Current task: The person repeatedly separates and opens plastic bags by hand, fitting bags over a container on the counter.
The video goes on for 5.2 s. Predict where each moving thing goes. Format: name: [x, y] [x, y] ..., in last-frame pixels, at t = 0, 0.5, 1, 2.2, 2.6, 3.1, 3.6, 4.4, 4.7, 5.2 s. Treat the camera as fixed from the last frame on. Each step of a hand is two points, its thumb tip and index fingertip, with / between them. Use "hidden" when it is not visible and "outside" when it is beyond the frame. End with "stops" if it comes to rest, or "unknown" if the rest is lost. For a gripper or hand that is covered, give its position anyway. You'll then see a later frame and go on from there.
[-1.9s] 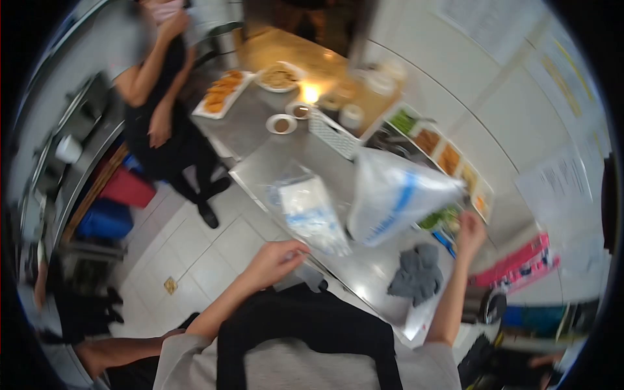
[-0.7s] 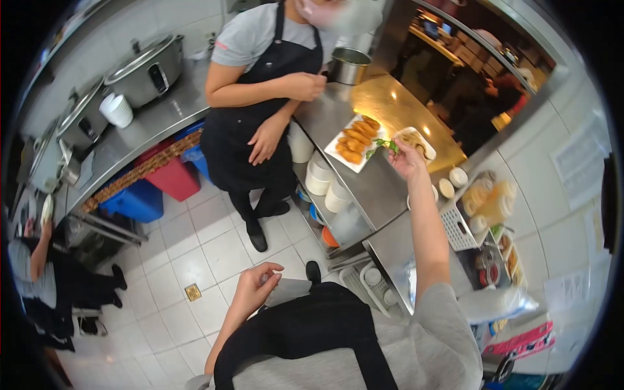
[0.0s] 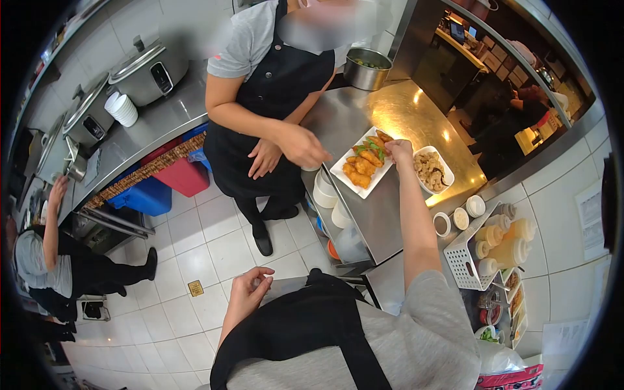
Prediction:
green herb sprig: [371, 148] [403, 136] stops
clear plastic bag with blue print: [284, 288] [292, 295] [387, 359] [437, 387] outside outside outside outside outside [428, 389]
left hand: [271, 276]/[271, 272] [278, 285]/[279, 277] [387, 337]/[392, 331] [430, 369]/[437, 359] outside outside/[477, 389] outside outside outside [477, 374]/[497, 341]
right hand: [385, 141]/[387, 142] [400, 169]/[399, 166] [417, 368]/[421, 361] [456, 386]/[454, 385] outside outside outside outside outside [455, 362]/[467, 355]

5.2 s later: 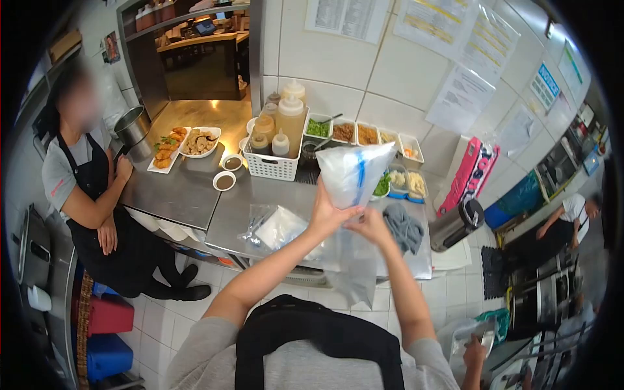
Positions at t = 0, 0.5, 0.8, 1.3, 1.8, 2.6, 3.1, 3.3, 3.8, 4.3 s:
clear plastic bag with blue print: [351, 263] [343, 236] [330, 254] [371, 247] [384, 208] [349, 177] [341, 181] [341, 179] [345, 178] [351, 179]
left hand: [359, 204]/[335, 167] [351, 184]/[340, 158] [342, 208]/[336, 185] [345, 231]/[344, 221] [342, 134]/[343, 146] [320, 191]/[327, 196] [316, 193]/[317, 194] [321, 182]/[318, 171] [346, 200]/[327, 161] [354, 188]/[339, 160]
right hand: [347, 222]/[356, 206] [356, 186]/[359, 177] [342, 213]/[349, 198] [368, 226]/[378, 201] [404, 146]/[401, 150] [354, 197]/[350, 199] [358, 200]/[355, 206] [360, 196]/[363, 183] [363, 195]/[357, 180] [375, 169]/[375, 158]

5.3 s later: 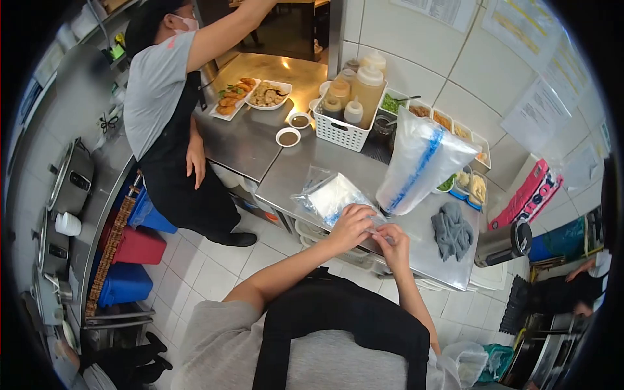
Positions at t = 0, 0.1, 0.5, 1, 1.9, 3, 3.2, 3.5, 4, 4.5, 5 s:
clear plastic bag with blue print: [373, 227] [378, 225] [464, 233] [405, 253] [364, 255] [402, 244] [424, 231] [444, 204] [405, 241] [424, 184] [426, 160]
left hand: [368, 230]/[371, 223] [367, 227]/[369, 221] [371, 220]/[369, 210] [383, 214]/[386, 213] [374, 239]/[383, 233] [378, 219]/[376, 210] [395, 199]/[390, 198] [418, 102]/[415, 113] [411, 141]/[403, 150] [420, 106]/[414, 114] [392, 169]/[394, 172]
right hand: [376, 234]/[380, 233] [384, 235]/[388, 234] [498, 255]/[493, 255] [445, 226]/[435, 218] [379, 236]/[383, 238] [421, 251]/[425, 234] [454, 224]/[455, 220] [488, 143]/[482, 151] [470, 183]/[469, 187] [481, 145]/[475, 150] [428, 188]/[426, 187]

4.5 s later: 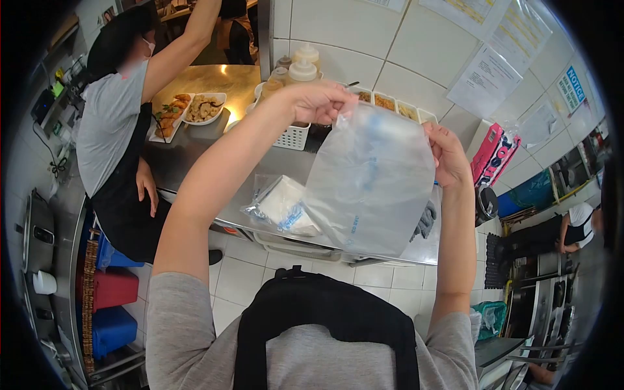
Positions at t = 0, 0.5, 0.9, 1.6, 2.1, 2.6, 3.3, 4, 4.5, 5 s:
clear plastic bag with blue print: [371, 178] [371, 150] [363, 155] stops
clear plastic bag with blue print: hidden hidden hidden hidden hidden [332, 218] [356, 223] [415, 232] [367, 302] [393, 326]
clear plastic bag with blue print: hidden hidden hidden hidden hidden hidden hidden [337, 233] [351, 248] [308, 184]
left hand: [356, 95]/[351, 105] [338, 163]/[340, 166] [338, 162]/[338, 167] [330, 195]/[331, 190] [313, 215]/[317, 209] [332, 239]/[340, 219] [326, 219]/[327, 212] [324, 218]/[325, 213] [334, 211]/[337, 209] [286, 152]/[291, 145]
right hand: [428, 125]/[422, 131] [378, 175]/[376, 175] [371, 171]/[370, 174] [370, 195]/[367, 195] [386, 215]/[390, 212] [331, 226]/[332, 223] [384, 224]/[380, 228] [439, 246]/[444, 241] [398, 304]/[398, 299] [418, 335]/[418, 332]

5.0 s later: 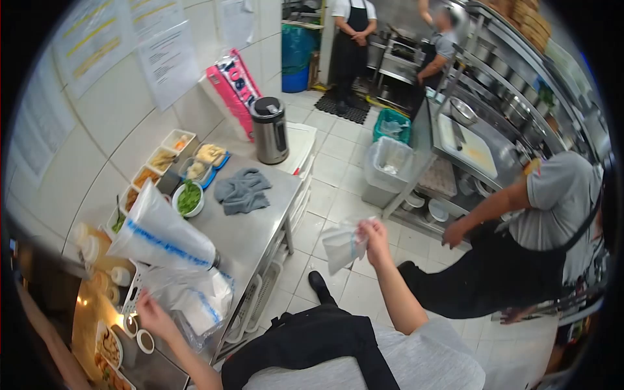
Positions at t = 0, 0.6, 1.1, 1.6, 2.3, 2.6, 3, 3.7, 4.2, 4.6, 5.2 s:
clear plastic bag with blue print: [342, 246] [249, 247] [220, 269] [202, 287] [228, 291] [229, 282] [232, 290] [172, 238] [183, 239] [162, 239] [162, 231]
clear plastic bag with blue print: [180, 291] [151, 323] stops
left hand: [150, 298]/[145, 292] [211, 292]/[182, 268] [186, 273]/[199, 272] [185, 315]/[171, 319] [212, 283]/[205, 285] [220, 290]/[215, 290] [217, 277]/[215, 276] [106, 226]/[117, 224] [123, 240]/[122, 236] [142, 244]/[140, 237] [170, 249]/[173, 247]
right hand: [360, 222]/[358, 222] [261, 216]/[260, 214] [246, 217]/[240, 220] [225, 243]/[231, 240] [213, 269]/[219, 265] [214, 254]/[218, 252] [239, 260]/[231, 255] [147, 170]/[148, 176] [154, 188]/[149, 195] [165, 206]/[164, 208] [182, 224]/[186, 228]

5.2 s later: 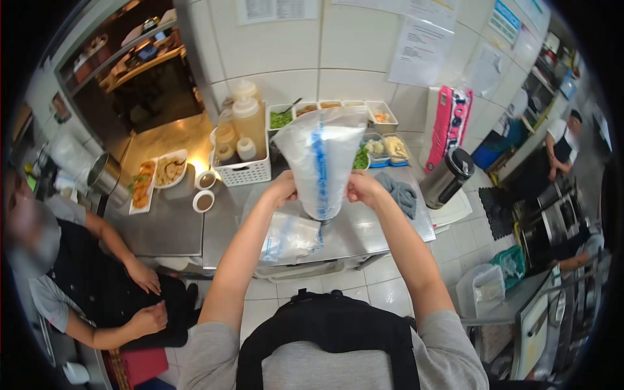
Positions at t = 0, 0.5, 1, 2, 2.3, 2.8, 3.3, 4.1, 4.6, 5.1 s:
clear plastic bag with blue print: [273, 232] [273, 232] [273, 232] [273, 232] [273, 232] [273, 232] [273, 232] [273, 232] [293, 224] [503, 307]
gray cleaning cloth: [400, 195] [400, 195] [400, 195] [400, 195] [398, 194] [375, 193] [416, 194] [406, 208] [408, 211] [440, 222]
left hand: [309, 178]/[312, 179] [310, 184]/[311, 185] [310, 211]/[310, 195] [334, 195]/[326, 179] [333, 197]/[325, 182] [332, 197]/[323, 183] [331, 196]/[321, 180] [306, 200]/[291, 178] [284, 210]/[283, 206] [408, 252]/[407, 251]
right hand: [339, 174]/[337, 180] [337, 179]/[339, 187] [347, 201]/[344, 191] [336, 203]/[341, 190] [376, 194]/[384, 178] [348, 198]/[351, 186] [404, 185]/[413, 179] [391, 203]/[394, 191] [404, 216]/[414, 201] [418, 274]/[430, 249]

